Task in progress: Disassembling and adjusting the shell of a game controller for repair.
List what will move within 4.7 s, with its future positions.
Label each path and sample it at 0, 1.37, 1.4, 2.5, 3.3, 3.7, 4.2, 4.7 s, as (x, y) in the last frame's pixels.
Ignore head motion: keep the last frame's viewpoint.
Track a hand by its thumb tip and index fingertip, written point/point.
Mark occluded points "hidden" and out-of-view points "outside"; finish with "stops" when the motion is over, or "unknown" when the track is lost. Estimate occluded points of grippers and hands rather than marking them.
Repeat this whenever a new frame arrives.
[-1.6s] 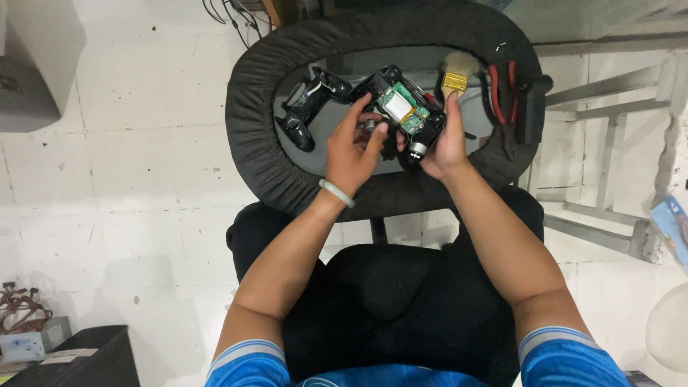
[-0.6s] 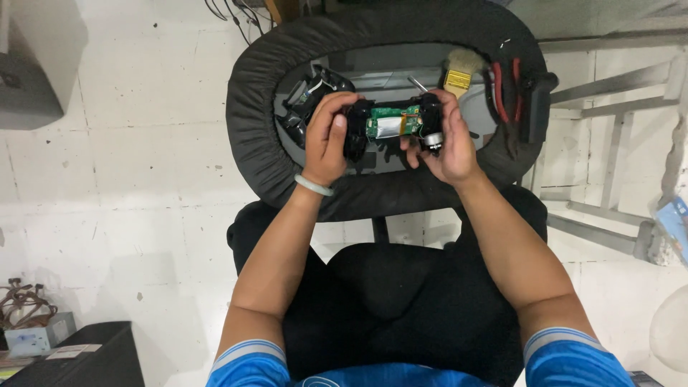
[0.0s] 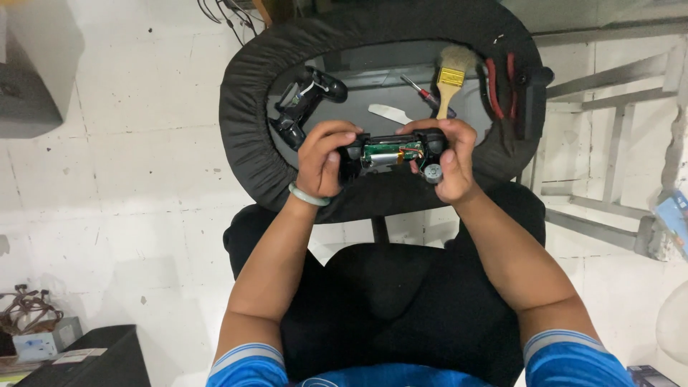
opened black game controller with exposed circuit board: (391, 154) (390, 139) (389, 138) (390, 136) (399, 142) (402, 145) stops
left hand: (330, 155)/(355, 135) (332, 138)/(361, 102) (331, 140)/(362, 99) (360, 125)/(361, 114) (370, 129)/(368, 120) (367, 130)/(368, 123) (366, 133)/(364, 123) (364, 139)/(363, 120)
right hand: (453, 150)/(444, 122) (452, 118)/(419, 102) (451, 115)/(417, 101) (441, 127)/(422, 103) (455, 144)/(437, 120) (458, 148)/(440, 121) (460, 152)/(441, 125) (456, 139)/(438, 118)

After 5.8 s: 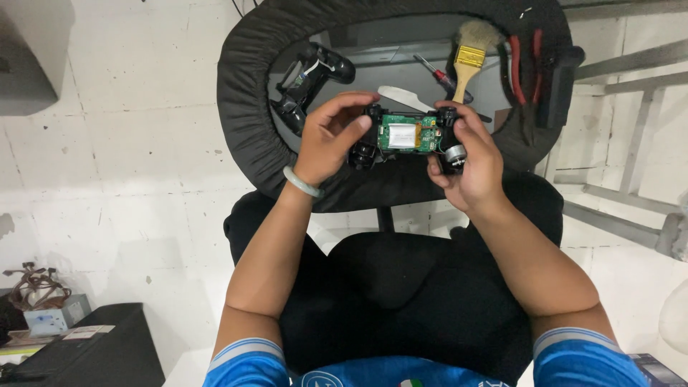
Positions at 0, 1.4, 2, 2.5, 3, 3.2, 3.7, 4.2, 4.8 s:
opened black game controller with exposed circuit board: (407, 134) (410, 117) (410, 127) (411, 133) (404, 118) (405, 119) (405, 124) (409, 121) (404, 131)
left hand: (374, 119)/(374, 98) (379, 149)/(366, 79) (387, 177)/(365, 90) (394, 192)/(377, 110) (365, 129)/(356, 80) (364, 130)/(355, 81) (368, 125)/(361, 82) (368, 128)/(360, 90) (368, 137)/(374, 105)
right hand: (458, 122)/(439, 102) (459, 112)/(444, 90) (460, 119)/(452, 85) (456, 122)/(445, 82) (459, 129)/(449, 90) (459, 130)/(450, 90) (461, 139)/(455, 102) (465, 114)/(459, 80) (462, 134)/(446, 108)

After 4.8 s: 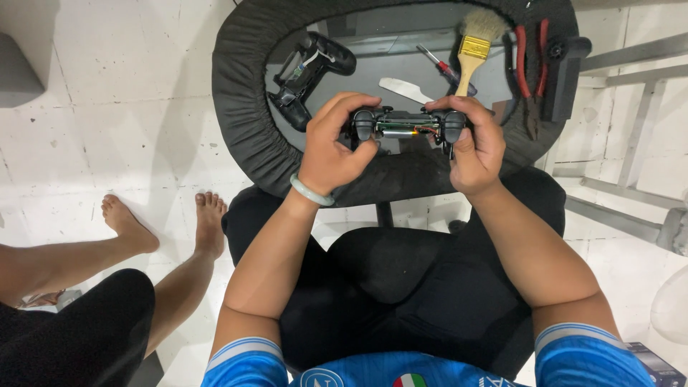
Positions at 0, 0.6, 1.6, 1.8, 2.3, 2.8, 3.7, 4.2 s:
opened black game controller with exposed circuit board: (407, 125) (406, 127) (412, 134) (415, 132) (414, 125) (407, 116) (390, 111) (389, 111)
left hand: (370, 131)/(377, 98) (374, 126)/(376, 94) (390, 141)/(388, 117) (391, 140)/(390, 114) (380, 129)/(384, 99) (377, 117)/(370, 77) (360, 109)/(366, 85) (360, 107)/(364, 87)
right hand: (468, 129)/(452, 102) (462, 133)/(445, 107) (439, 139)/(449, 125) (439, 138)/(451, 124) (437, 121)/(452, 110) (439, 114)/(458, 86) (399, 119)/(418, 96) (408, 120)/(421, 108)

